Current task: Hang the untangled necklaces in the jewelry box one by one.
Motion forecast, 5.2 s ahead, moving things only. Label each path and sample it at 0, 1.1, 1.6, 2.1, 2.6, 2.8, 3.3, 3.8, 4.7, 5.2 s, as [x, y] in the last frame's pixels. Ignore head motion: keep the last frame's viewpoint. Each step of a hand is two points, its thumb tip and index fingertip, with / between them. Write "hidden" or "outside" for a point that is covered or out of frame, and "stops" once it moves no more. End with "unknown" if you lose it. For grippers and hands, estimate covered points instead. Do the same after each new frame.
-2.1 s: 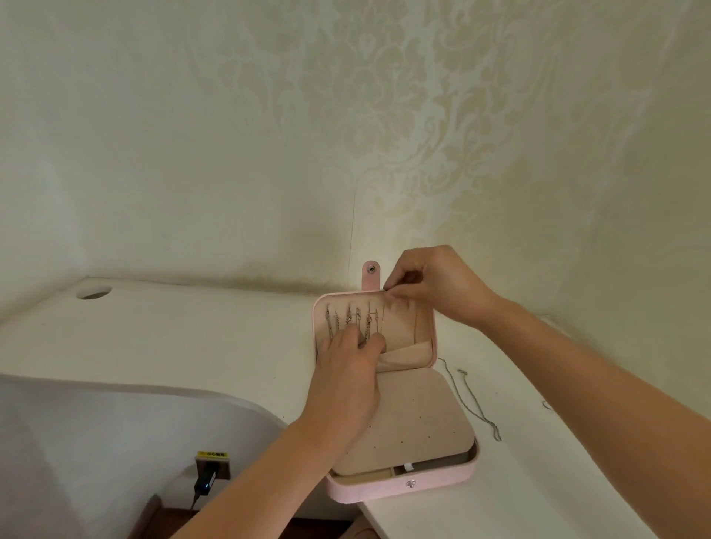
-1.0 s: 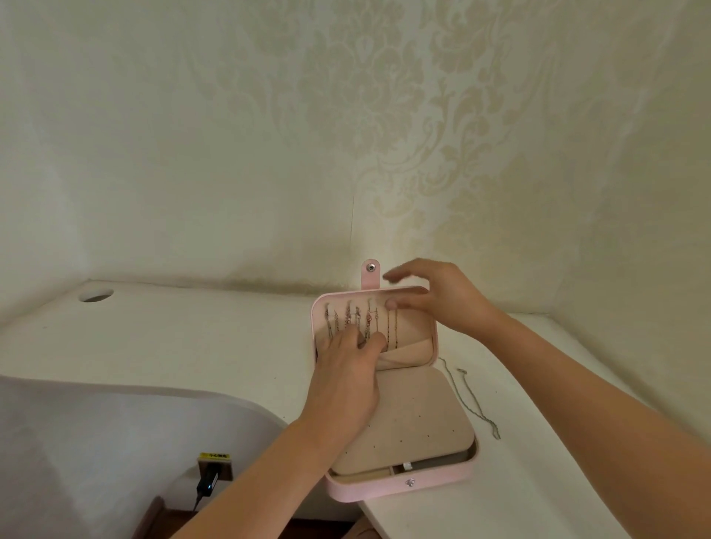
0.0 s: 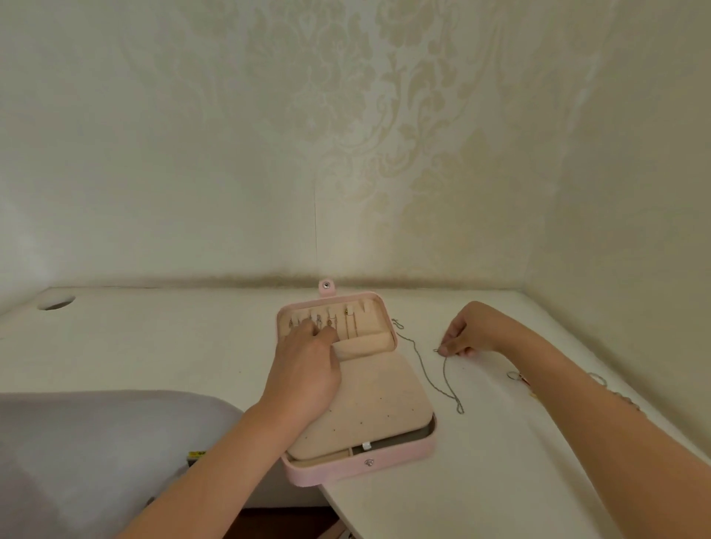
pink jewelry box: [358, 395] [365, 419] stops
silver chain necklace: [438, 376] [481, 348] [536, 324] [527, 420] hidden hidden outside outside hidden hidden
left hand: [327, 336]/[336, 332] [387, 318]/[388, 321] [409, 260]/[415, 251] [398, 303]/[410, 302] [495, 448]/[559, 454] [493, 464]/[553, 466] [488, 452]/[454, 470] [534, 518]/[529, 522] outside [566, 508]/[576, 527]
right hand: [436, 354]/[445, 350] [520, 333]/[510, 326] [588, 355]/[574, 340] [654, 439]/[641, 426] [487, 532]/[436, 448] [476, 503]/[442, 478] [479, 496]/[489, 505] outside outside outside

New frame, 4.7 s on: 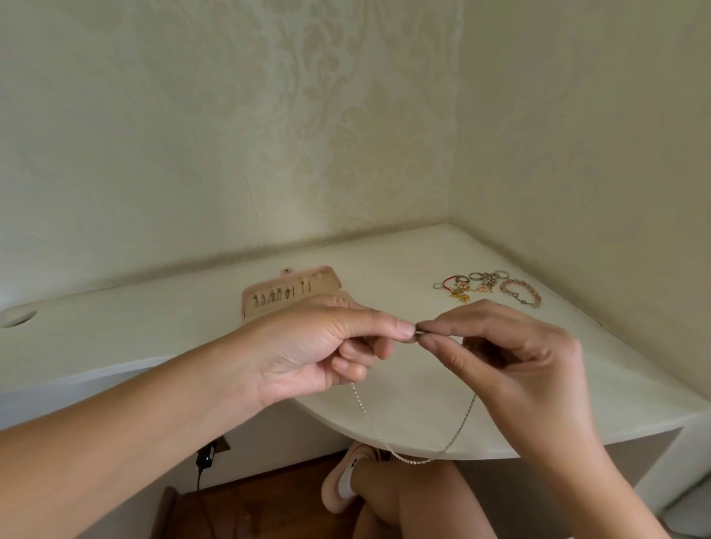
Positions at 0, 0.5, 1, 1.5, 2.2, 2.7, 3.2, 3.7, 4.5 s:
silver chain necklace: [411, 460] [410, 446] [404, 464] [411, 469] [417, 458] [426, 457] [427, 433] [430, 423] [409, 439]
left hand: [415, 339]/[394, 358] [413, 324]/[417, 331] [413, 335]/[414, 345] [408, 354]/[412, 364] [431, 338]/[396, 367] [413, 333]/[410, 347] [424, 327]/[420, 326] [435, 333]/[431, 331] [430, 340]/[437, 339]
right hand: [425, 338]/[419, 330] [415, 333]/[418, 334] [418, 354]/[403, 360] [423, 344]/[416, 334] [429, 327]/[429, 323] [437, 320]/[426, 326] [423, 342]/[436, 333] [447, 341]/[435, 334] [450, 345]/[435, 336]

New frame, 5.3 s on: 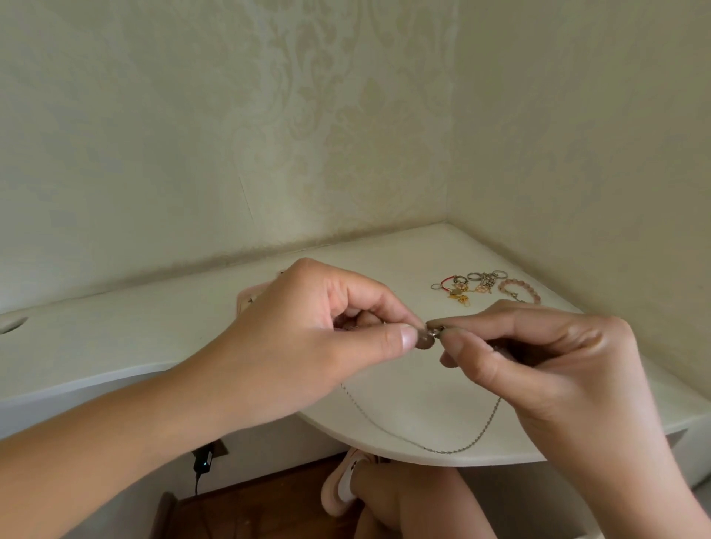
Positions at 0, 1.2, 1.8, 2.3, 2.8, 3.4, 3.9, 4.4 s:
pink jewelry box: [248, 301] [248, 301] [248, 301] [248, 301] [248, 301] [286, 323] [278, 313] [275, 309]
silver chain necklace: [433, 450] [404, 463] [416, 474] [410, 437] [327, 239] [282, 228] [294, 229] [295, 225]
left hand: [445, 336]/[438, 342] [428, 343]/[422, 364] [439, 350]/[444, 352] [425, 293]/[417, 306] [306, 221]/[315, 221] [309, 282]/[304, 296] [305, 274]/[297, 281] [304, 277]/[292, 287]
right hand: [430, 356]/[430, 351] [419, 380]/[428, 373] [416, 401]/[432, 382] [408, 299]/[398, 300] [308, 136]/[310, 152] [271, 148]/[271, 159] [276, 164]/[277, 174] [278, 163]/[278, 172]

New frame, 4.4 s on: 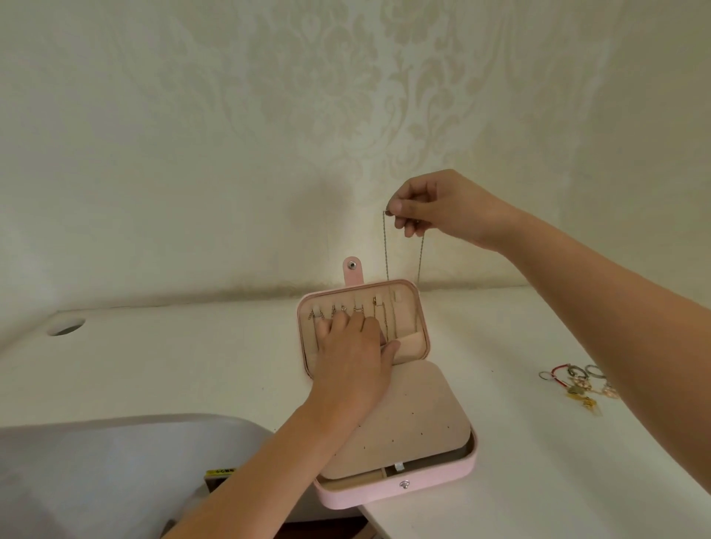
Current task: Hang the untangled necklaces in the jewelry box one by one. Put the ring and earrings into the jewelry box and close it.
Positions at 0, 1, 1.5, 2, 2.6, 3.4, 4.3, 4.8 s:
pink jewelry box: [387, 400] [387, 400] [385, 394] [386, 392] [435, 403] [459, 412] [456, 421] [464, 433]
silver chain necklace: [402, 283] [399, 314] [402, 315] [416, 322] [416, 322] hidden hidden hidden
thin silver ring: [544, 376] [544, 376] [544, 376] [544, 376] [544, 376] [544, 376] [510, 334] [421, 365]
left hand: [393, 339]/[375, 348] [394, 340]/[373, 351] [388, 343]/[369, 314] [338, 325]/[351, 332] [370, 322]/[392, 338] [415, 340]/[417, 342] [396, 352]/[374, 329] [412, 371]/[423, 375]
right hand: [392, 209]/[390, 218] [402, 285]/[403, 287] [395, 303]/[397, 301] [404, 298]/[393, 290] [493, 472]/[442, 383] [509, 301]/[511, 293] [513, 330]/[513, 329] [432, 374]/[418, 359]

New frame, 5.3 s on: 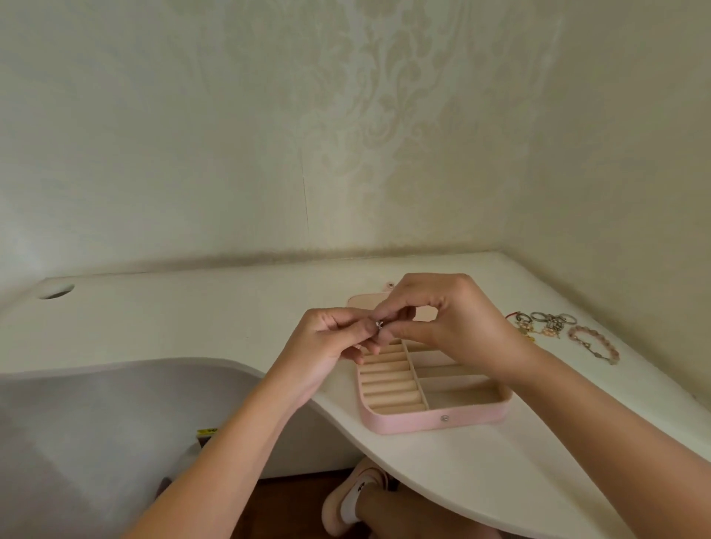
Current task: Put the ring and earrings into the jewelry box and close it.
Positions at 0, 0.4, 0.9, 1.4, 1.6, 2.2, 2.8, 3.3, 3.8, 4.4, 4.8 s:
thin silver ring: [379, 325] [372, 340] [367, 351] [371, 351] [373, 352] [378, 352] hidden hidden hidden hidden hidden
dark silver ring: [522, 318] [522, 318] [522, 318] [522, 318] [523, 318] [526, 317] [441, 312] [437, 320] [437, 300] [438, 291] [449, 285]
gold dangling earring: hidden hidden hidden hidden hidden hidden [431, 340] [429, 345] [444, 336] [458, 307] [473, 316]
left hand: [377, 325]/[391, 327] [368, 336]/[374, 317] [365, 356]/[371, 329] [370, 356]/[376, 346] [367, 355]/[382, 350] [365, 356]/[378, 332] [403, 326]/[408, 311] [429, 321]/[435, 322] [426, 299]/[436, 313] [431, 298]/[438, 294] [436, 293]/[443, 290]
right hand: [380, 333]/[371, 319] [374, 340]/[376, 329] [372, 348]/[376, 350] [375, 355]/[382, 363] [463, 292]/[454, 291] [518, 325]/[523, 320] [435, 321]/[441, 316] [432, 320]/[437, 318] [432, 328]/[441, 316] [452, 304]/[452, 300] [460, 298]/[452, 292]

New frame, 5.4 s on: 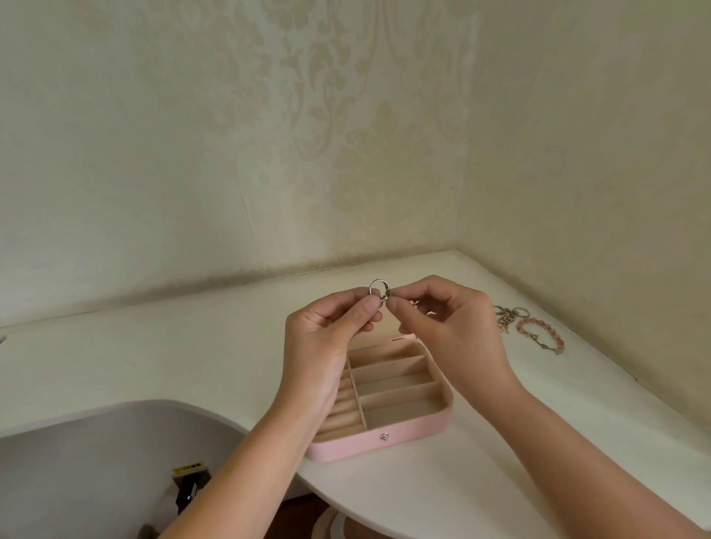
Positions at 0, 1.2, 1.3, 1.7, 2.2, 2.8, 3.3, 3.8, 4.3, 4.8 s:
dark silver ring: [379, 290] [379, 294] [379, 295] [384, 301] [327, 355] [326, 378] [325, 380] stops
gold dangling earring: [414, 308] [398, 327] [387, 329] [435, 292] [410, 333] [411, 335] [451, 348] [488, 359] [495, 375] [495, 375]
silver band ring: [494, 309] [494, 309] [494, 309] [494, 309] [494, 309] [494, 309] [494, 309] [494, 309] [493, 309] [414, 305]
left hand: [378, 303]/[382, 293] [376, 302]/[383, 294] [382, 300]/[382, 294] [381, 312]/[388, 305] [319, 356]/[324, 357] [333, 368]/[331, 388] [334, 365]/[326, 388] [334, 372]/[330, 376] [334, 371]/[329, 369] [349, 346]/[352, 329]
right hand: [388, 300]/[388, 302] [388, 309]/[393, 311] [387, 306]/[393, 314] [435, 273]/[440, 280] [408, 311]/[407, 321] [387, 337]/[376, 336] [458, 324]/[436, 326] [477, 360]/[461, 365] [493, 314]/[497, 314] [412, 305]/[415, 314]

